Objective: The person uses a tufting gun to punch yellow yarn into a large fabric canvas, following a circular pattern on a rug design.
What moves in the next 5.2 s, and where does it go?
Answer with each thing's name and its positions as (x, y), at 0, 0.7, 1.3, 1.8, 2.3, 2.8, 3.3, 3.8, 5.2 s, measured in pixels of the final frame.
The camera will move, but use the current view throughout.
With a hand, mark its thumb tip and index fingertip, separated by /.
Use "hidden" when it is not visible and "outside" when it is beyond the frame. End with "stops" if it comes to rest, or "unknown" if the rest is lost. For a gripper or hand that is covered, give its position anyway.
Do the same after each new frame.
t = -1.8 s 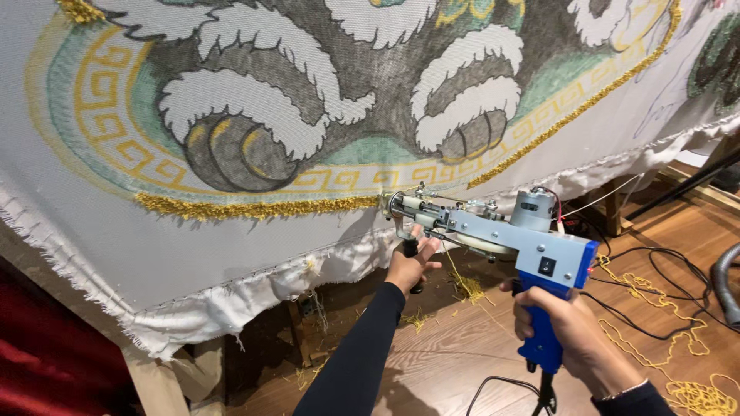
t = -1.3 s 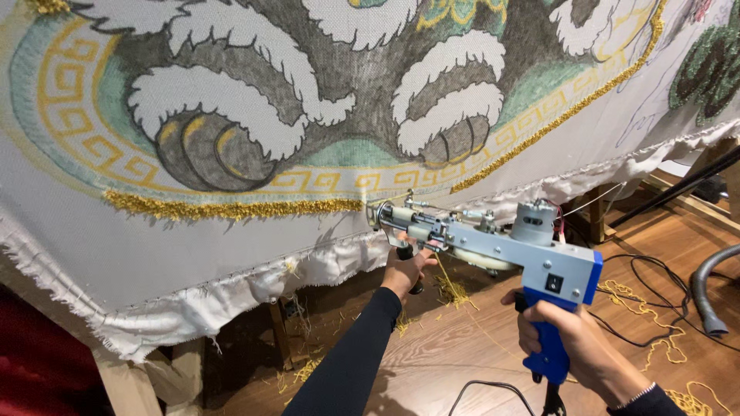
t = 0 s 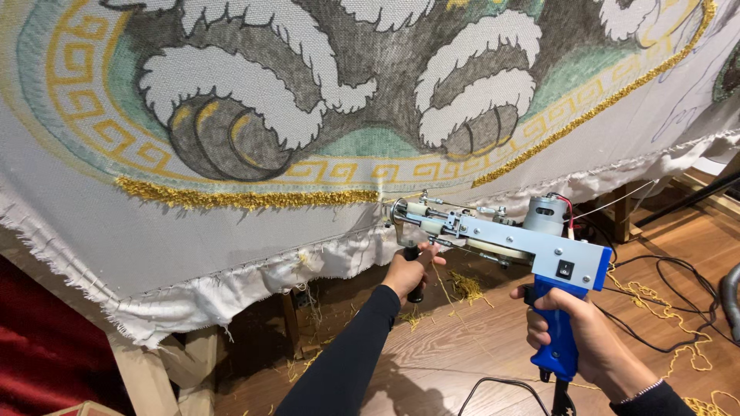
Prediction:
blue and silver tufting gun: (530, 243) (518, 240) (477, 242) (476, 236) (500, 235) (553, 239) (563, 244) (547, 247) (520, 238)
left hand: (436, 246)/(438, 253) (429, 249)/(435, 251) (387, 242)/(382, 246) (381, 235)/(375, 239) (417, 235)/(406, 237) (448, 239)/(454, 242) (457, 253)/(452, 256) (443, 261)/(452, 258) (427, 253)/(430, 254)
right hand: (541, 301)/(513, 297) (527, 298)/(500, 293) (476, 296)/(467, 295) (470, 291)/(462, 293) (504, 293)/(488, 287) (568, 303)/(536, 290) (577, 302)/(542, 294) (561, 300)/(531, 296) (530, 289)/(504, 288)

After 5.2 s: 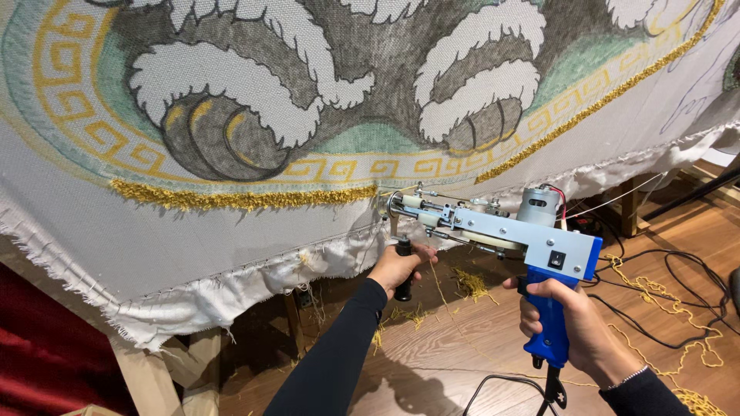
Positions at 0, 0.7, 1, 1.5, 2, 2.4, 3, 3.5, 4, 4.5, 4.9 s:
blue and silver tufting gun: (524, 236) (490, 239) (485, 235) (491, 235) (548, 245) (563, 244) (537, 242) (528, 237) (490, 238) (489, 231) (494, 229)
left hand: (428, 251)/(432, 253) (394, 237)/(394, 247) (388, 231)/(386, 247) (394, 229)/(393, 242) (451, 237)/(454, 246) (460, 245)/(455, 231) (445, 263)/(445, 264) (437, 258)/(434, 262) (402, 235)/(405, 248) (393, 231)/(393, 241) (395, 229)/(400, 241)
right hand: (534, 288)/(507, 287) (497, 290)/(490, 291) (487, 289)/(480, 290) (494, 291)/(486, 292) (566, 308)/(534, 292) (580, 307)/(544, 295) (555, 304)/(524, 296) (542, 297)/(512, 291) (504, 294)/(490, 288) (496, 286)/(487, 285) (500, 282)/(496, 288)

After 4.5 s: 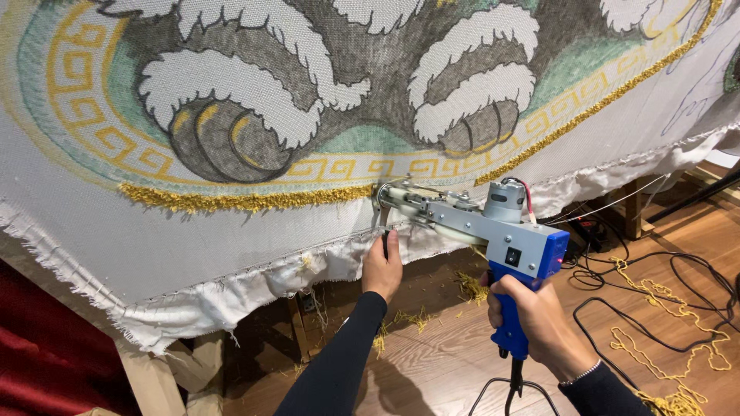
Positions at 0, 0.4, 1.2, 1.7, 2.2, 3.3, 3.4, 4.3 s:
blue and silver tufting gun: (488, 231) (493, 229) (554, 238) (542, 237) (532, 231) (489, 222) (491, 222) (562, 232)
left hand: (394, 232)/(394, 242) (396, 231)/(401, 242) (448, 240)/(456, 244) (444, 247)/(452, 251) (437, 238)/(446, 245) (411, 223)/(415, 238) (411, 223)/(415, 237) (458, 233)/(457, 246)
right hand: (494, 283)/(486, 283) (498, 280)/(495, 286) (574, 299)/(543, 291) (559, 297)/(531, 291) (546, 291)/(518, 288) (490, 276)/(480, 279) (490, 276)/(481, 279) (579, 297)/(542, 284)

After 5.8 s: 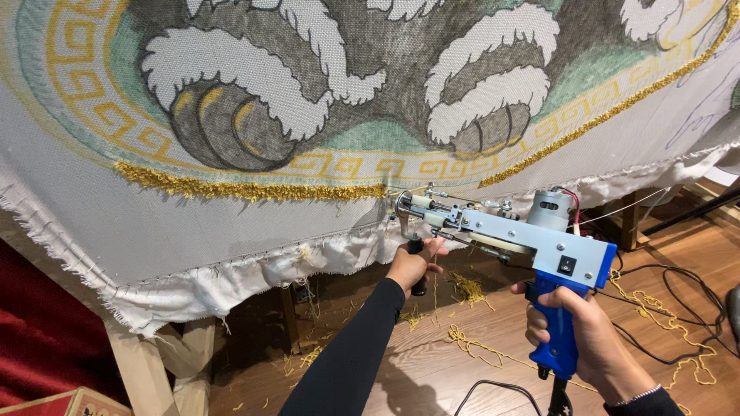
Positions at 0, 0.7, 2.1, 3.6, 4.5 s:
blue and silver tufting gun: (533, 237) (496, 233) (574, 237) (511, 231) (502, 223)
left hand: (438, 241)/(442, 245) (408, 240)/(403, 244) (451, 234)/(456, 237) (431, 239)/(425, 242) (410, 233)/(407, 243)
right hand: (545, 299)/(515, 293) (501, 290)/(490, 286) (591, 305)/(552, 293) (524, 288)/(506, 283) (502, 282)/(488, 281)

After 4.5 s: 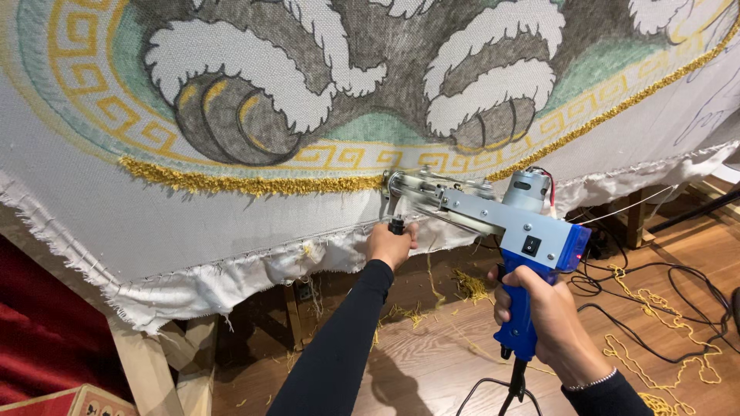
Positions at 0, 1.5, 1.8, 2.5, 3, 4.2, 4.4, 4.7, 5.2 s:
blue and silver tufting gun: (506, 220) (552, 240) (545, 236) (500, 232) (497, 232) (561, 238) (575, 237) (561, 243) (548, 237)
left hand: (413, 230)/(410, 241) (451, 251)/(451, 255) (446, 249)/(441, 255) (414, 232)/(417, 242) (395, 228)/(389, 241) (456, 239)/(461, 254) (460, 241)/(465, 247) (452, 245)/(456, 246) (447, 243)/(448, 244)
right hand: (508, 278)/(493, 278) (566, 303)/(536, 295) (557, 299)/(527, 291) (508, 289)/(492, 281) (494, 288)/(482, 288) (579, 307)/(540, 293) (593, 308)/(549, 291) (579, 311)/(541, 297) (562, 303)/(526, 292)

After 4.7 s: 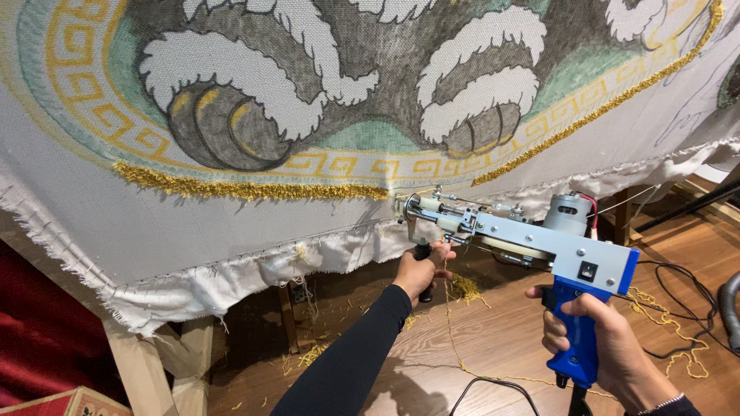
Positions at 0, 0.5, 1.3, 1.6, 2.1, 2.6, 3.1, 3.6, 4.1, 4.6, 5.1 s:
blue and silver tufting gun: (549, 242) (536, 236) (490, 238) (490, 234) (494, 228) (536, 235) (562, 241) (541, 238) (527, 234) (541, 235) (532, 233)
left hand: (445, 245)/(449, 246) (440, 243)/(441, 244) (405, 236)/(409, 240) (400, 232)/(397, 240) (401, 225)/(396, 236) (446, 234)/(433, 233) (456, 239)/(460, 243) (446, 249)/(452, 253) (441, 240)/(439, 240) (448, 242)/(446, 244) (442, 237)/(440, 238)
right hand: (566, 307)/(530, 294) (550, 299)/(516, 289) (508, 291)/(493, 284) (500, 288)/(488, 283) (500, 284)/(486, 279) (553, 299)/(523, 283) (579, 307)/(542, 289) (559, 302)/(527, 291) (542, 294)/(513, 286) (560, 298)/(526, 286) (548, 293)/(517, 283)

